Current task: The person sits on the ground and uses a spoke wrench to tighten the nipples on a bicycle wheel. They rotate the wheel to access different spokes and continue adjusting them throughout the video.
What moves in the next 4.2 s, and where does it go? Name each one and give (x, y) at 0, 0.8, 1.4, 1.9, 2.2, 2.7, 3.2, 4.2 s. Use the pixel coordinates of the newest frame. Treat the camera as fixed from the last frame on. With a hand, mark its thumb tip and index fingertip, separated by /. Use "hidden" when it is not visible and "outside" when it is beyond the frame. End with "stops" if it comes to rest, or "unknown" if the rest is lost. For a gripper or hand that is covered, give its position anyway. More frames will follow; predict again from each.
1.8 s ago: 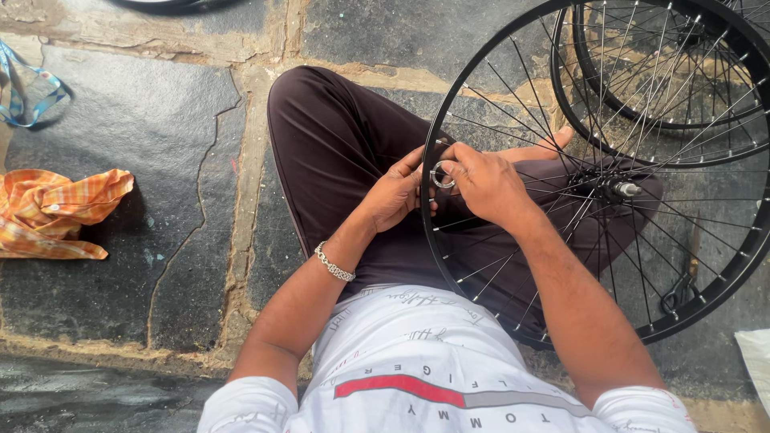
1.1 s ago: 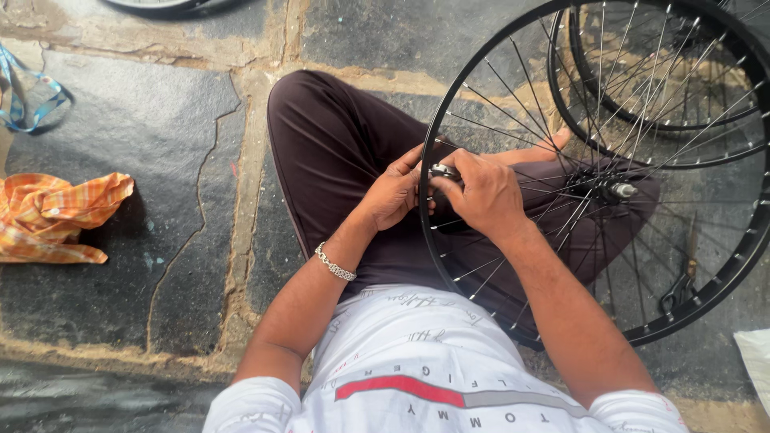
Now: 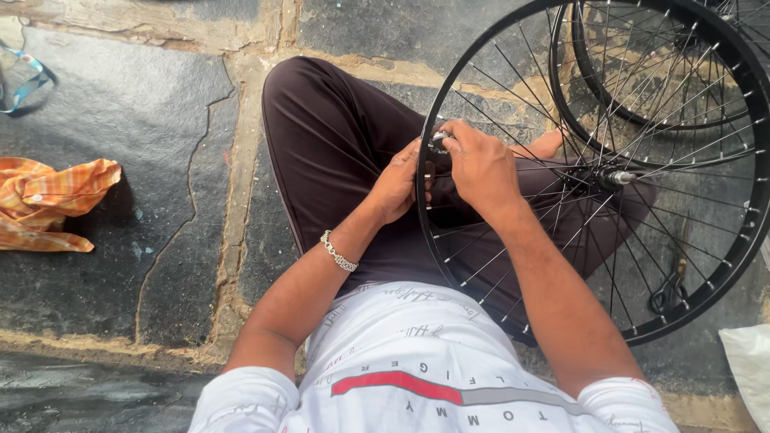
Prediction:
left hand: (422, 142)/(441, 136) (424, 140)/(441, 132) (424, 141)/(430, 153) (425, 141)/(434, 138) stops
right hand: (446, 140)/(443, 130) (446, 137)/(447, 133) (441, 138)/(445, 133) (443, 160)/(445, 155) (450, 153)/(450, 133) (434, 153)/(448, 133) (440, 157)/(454, 142) (441, 150)/(446, 146)

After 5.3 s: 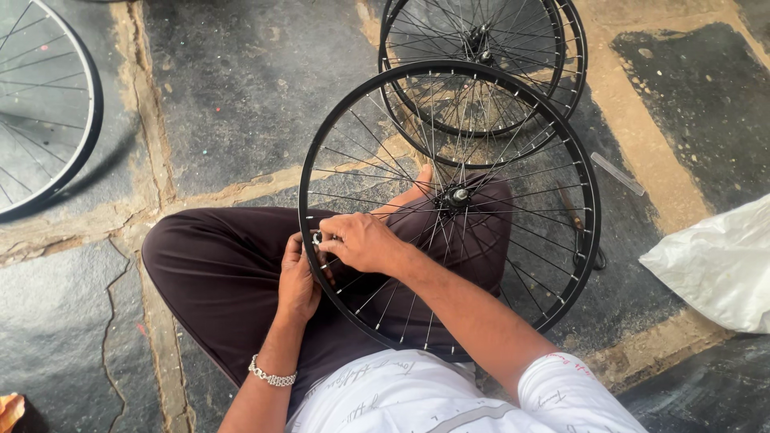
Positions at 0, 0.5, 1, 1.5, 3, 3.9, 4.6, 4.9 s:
round silver spoke wrench: (319, 239) (323, 237) (320, 236) (317, 235) (334, 213) (309, 243) (323, 251) (322, 251)
left hand: (311, 239)/(315, 235) (313, 237)/(316, 234) (313, 237)/(315, 229) (306, 233)/(314, 228) (296, 230)/(340, 230) (289, 216)/(323, 208) (298, 221)/(324, 229) (297, 220)/(324, 225)
right hand: (321, 245)/(335, 241) (322, 247)/(319, 224) (323, 249)/(324, 232) (321, 248)/(312, 223) (331, 224)/(331, 200) (309, 243)/(316, 239) (313, 239)/(326, 240) (312, 239)/(324, 241)

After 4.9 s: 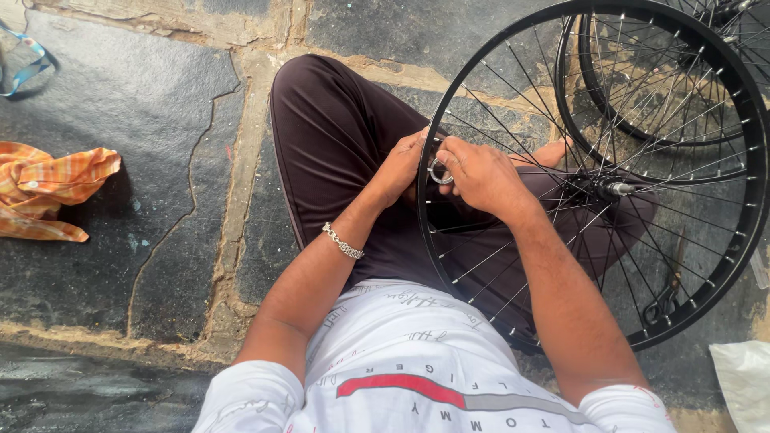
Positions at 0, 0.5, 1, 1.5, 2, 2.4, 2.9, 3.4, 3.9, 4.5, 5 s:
round silver spoke wrench: (442, 171) (441, 170) (441, 170) (444, 165) (467, 125) (453, 143) (449, 162) (448, 162) (447, 161) (451, 161) (449, 153)
left hand: (429, 128)/(448, 147) (430, 130)/(448, 146) (430, 131)/(451, 143) (419, 150)/(434, 151) (443, 182)/(440, 142) (439, 183)/(422, 162) (440, 181)/(423, 164) (439, 174)/(426, 166) (436, 164)/(429, 162) (442, 192)/(435, 153) (436, 182)/(433, 146)
right hand: (441, 153)/(448, 162) (441, 155)/(446, 157) (436, 184)/(443, 161) (439, 176)/(448, 155) (457, 134)/(471, 120) (458, 154)/(464, 142) (454, 156)/(453, 150) (451, 161)/(454, 160) (443, 175)/(453, 167) (448, 164)/(459, 151) (443, 160)/(445, 146)

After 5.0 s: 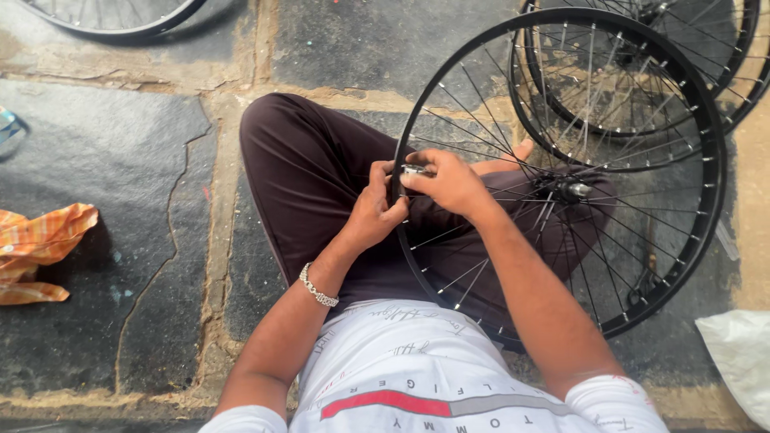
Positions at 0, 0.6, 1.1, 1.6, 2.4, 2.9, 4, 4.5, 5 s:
black spoked bicycle wheel: (561, 183) (557, 191) (561, 191) (553, 188) (543, 182) (539, 186) (542, 182) (541, 190) (538, 183)
round silver spoke wrench: (414, 170) (416, 161) (415, 150) (423, 134) (425, 151) (400, 175) (395, 180) (399, 163) (412, 138)
left hand: (404, 199)/(397, 165) (401, 189)/(396, 157) (401, 185)/(398, 152) (394, 182)/(391, 146) (364, 139)/(408, 154) (378, 152)/(401, 146) (379, 155)/(398, 156) (390, 202)/(372, 153) (388, 191)/(376, 173)
right hand: (408, 177)/(409, 163) (411, 164)/(420, 149) (412, 170)/(419, 162) (421, 140)/(429, 135) (431, 154)/(433, 147) (401, 177)/(402, 167) (393, 186)/(404, 175) (396, 170)/(410, 165) (410, 151)/(418, 141)

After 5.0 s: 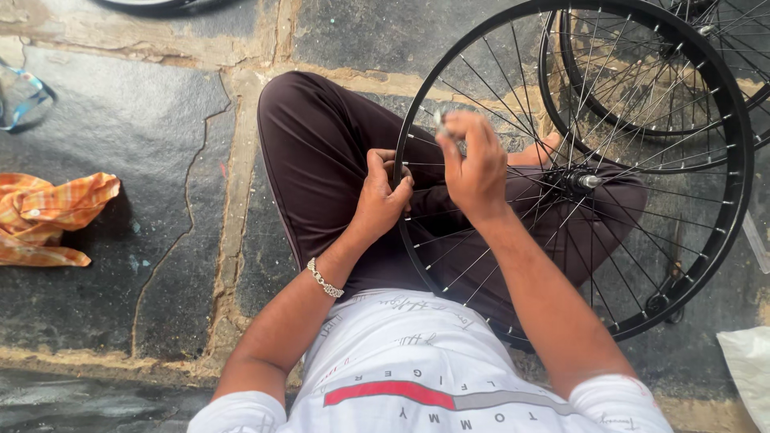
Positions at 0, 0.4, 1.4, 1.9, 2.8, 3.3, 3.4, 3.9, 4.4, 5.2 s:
black spoked bicycle wheel: (571, 177) (572, 179) (575, 177) (578, 176) (589, 175) (579, 176) stops
round silver spoke wrench: (442, 120) (416, 159) (417, 162) (420, 160) (448, 129) (422, 165) stops
left hand: (411, 175)/(399, 156) (408, 178)/(395, 166) (409, 177)/(397, 163) (410, 176)/(399, 164) (420, 151)/(414, 132) (407, 160)/(409, 124) (406, 160)/(401, 122) (409, 162)/(416, 136) stops
right hand: (438, 135)/(447, 124) (421, 162)/(426, 153) (423, 153)/(421, 147) (417, 168)/(421, 147) (449, 133)/(454, 121) (424, 157)/(427, 154) (425, 155)/(427, 153) (428, 160)/(429, 158) (426, 168)/(425, 157) (428, 170)/(434, 162)

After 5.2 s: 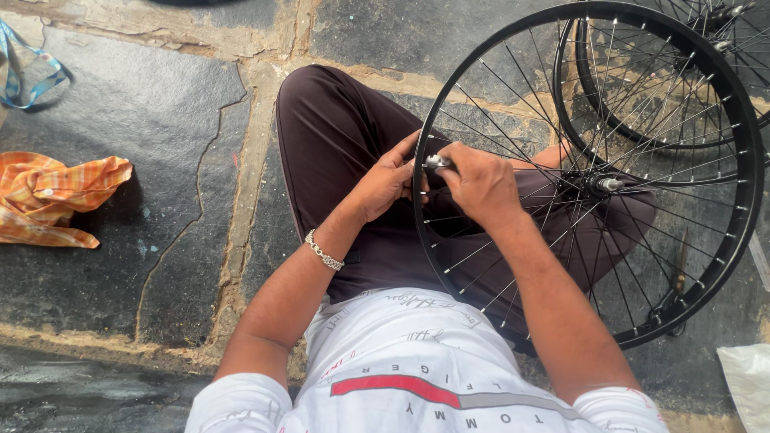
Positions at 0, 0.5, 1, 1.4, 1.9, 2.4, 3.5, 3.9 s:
black spoked bicycle wheel: (590, 179) (587, 180) (588, 178) (587, 179) (586, 179) (587, 178) (594, 193) (598, 194)
round silver spoke wrench: (436, 162) (433, 161) (433, 163) (433, 163) (432, 166) (434, 167) (452, 127) (454, 129)
left hand: (420, 157)/(424, 131) (420, 154)/(423, 132) (420, 155)/(424, 131) (421, 154)/(424, 133) (421, 155)/(430, 136) (417, 155)/(427, 136) (438, 108)/(451, 84) (424, 163)/(439, 155)
right hand: (439, 168)/(446, 160) (437, 170)/(439, 156) (443, 156)/(440, 156) (443, 156)/(440, 157) (443, 159)/(436, 151) (431, 182)/(434, 155) (444, 133)/(464, 127) (448, 131)/(467, 129)

